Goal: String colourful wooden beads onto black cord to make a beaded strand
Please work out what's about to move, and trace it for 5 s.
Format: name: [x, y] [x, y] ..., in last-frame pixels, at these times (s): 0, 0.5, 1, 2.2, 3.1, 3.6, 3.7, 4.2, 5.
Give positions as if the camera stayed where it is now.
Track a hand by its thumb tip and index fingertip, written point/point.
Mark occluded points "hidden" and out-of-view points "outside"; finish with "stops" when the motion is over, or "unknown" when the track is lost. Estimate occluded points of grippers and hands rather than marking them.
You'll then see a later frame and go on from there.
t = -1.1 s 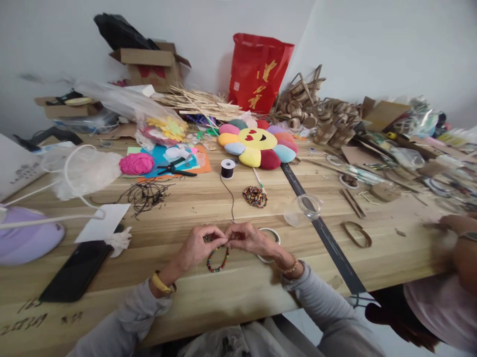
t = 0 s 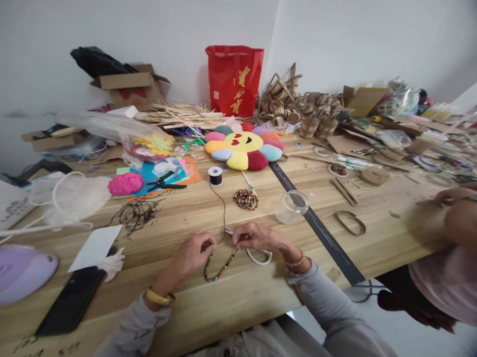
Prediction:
colourful wooden bead strand on black cord: [218, 267] [218, 261] [203, 242] [194, 225] [187, 228] stops
left hand: [214, 245]/[215, 251] [208, 239]/[206, 244] [203, 231]/[201, 236] [191, 221]/[192, 229] [183, 220]/[183, 229] [186, 223]/[190, 229] [186, 223]/[189, 231] [190, 224]/[191, 228] [179, 218]/[181, 226]
right hand: [237, 248]/[236, 250] [227, 248]/[227, 248] [203, 232]/[206, 233] [195, 212]/[195, 218] [187, 221]/[188, 221] [188, 223]/[183, 227] [189, 223]/[184, 227] [190, 222]/[187, 226] [195, 215]/[192, 211]

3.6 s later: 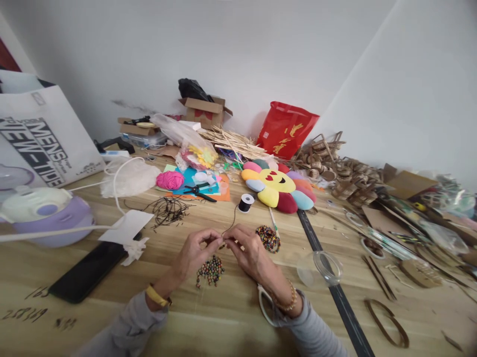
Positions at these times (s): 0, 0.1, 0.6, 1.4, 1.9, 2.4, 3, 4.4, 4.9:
left hand: [223, 240]/[221, 247] [223, 240]/[221, 248] [226, 242]/[224, 246] [217, 232]/[214, 241] [222, 240]/[222, 246] [222, 240]/[223, 244] [221, 235]/[217, 244] [227, 241]/[224, 251] [226, 245]/[224, 246]
right hand: [226, 241]/[220, 243] [226, 241]/[220, 244] [227, 241]/[222, 243] [233, 236]/[231, 231] [226, 242]/[222, 245] [233, 237]/[231, 243] [227, 239]/[230, 237] [227, 242]/[224, 244] [227, 240]/[226, 242]

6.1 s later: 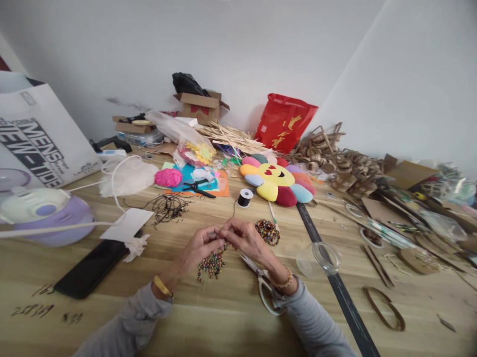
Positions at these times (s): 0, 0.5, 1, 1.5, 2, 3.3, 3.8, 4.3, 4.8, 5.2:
left hand: [229, 242]/[225, 241] [226, 239]/[224, 246] [228, 240]/[226, 242] [227, 244]/[224, 241] [223, 238]/[219, 243] [218, 236]/[218, 242] stops

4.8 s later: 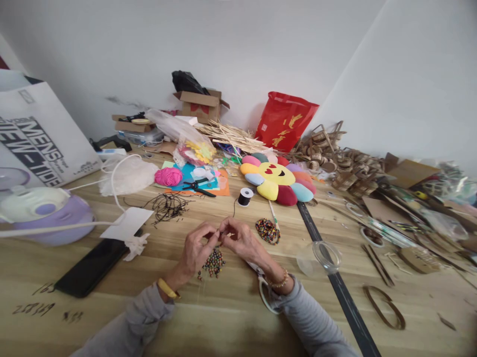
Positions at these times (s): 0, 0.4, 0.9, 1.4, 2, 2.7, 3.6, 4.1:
left hand: [217, 233]/[217, 241] [217, 233]/[217, 242] [218, 233]/[218, 241] [217, 234]/[216, 242] [221, 237]/[222, 238] [219, 237]/[225, 235] [224, 242]/[223, 239] [225, 248]/[224, 245]

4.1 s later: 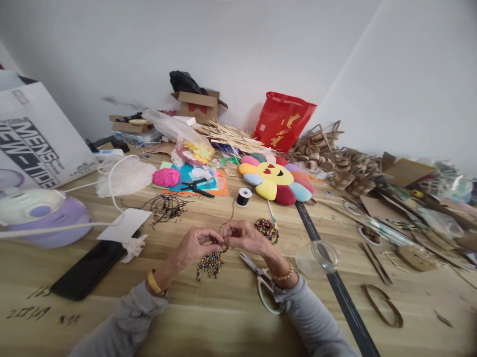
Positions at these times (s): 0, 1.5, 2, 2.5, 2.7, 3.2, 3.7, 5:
left hand: [224, 249]/[223, 246] [217, 232]/[219, 233] [217, 233]/[214, 240] [216, 230]/[213, 237] [216, 229]/[213, 237] [222, 234]/[220, 236] [230, 242]/[225, 238] [222, 232]/[222, 237]
right hand: [226, 244]/[225, 243] [225, 236]/[222, 240] [226, 235]/[224, 240] [225, 234]/[225, 237] [223, 236]/[221, 234] [222, 238]/[221, 242] [226, 236]/[227, 239] [224, 228]/[222, 234]

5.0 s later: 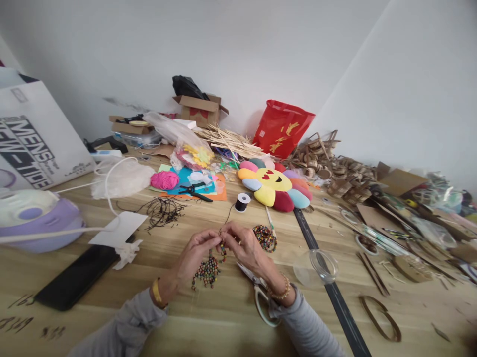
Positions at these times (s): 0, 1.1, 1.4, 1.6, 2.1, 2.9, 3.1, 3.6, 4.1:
left hand: [220, 239]/[220, 244] [219, 241]/[216, 244] [219, 241]/[212, 243] [219, 245]/[214, 248] [218, 249]/[217, 254] [223, 246]/[221, 249] [221, 244]/[220, 247] [220, 241]/[218, 247] [220, 240]/[217, 247]
right hand: [223, 236]/[221, 241] [225, 239]/[224, 243] [228, 238]/[227, 242] [226, 241]/[227, 245] [217, 245]/[218, 248] stops

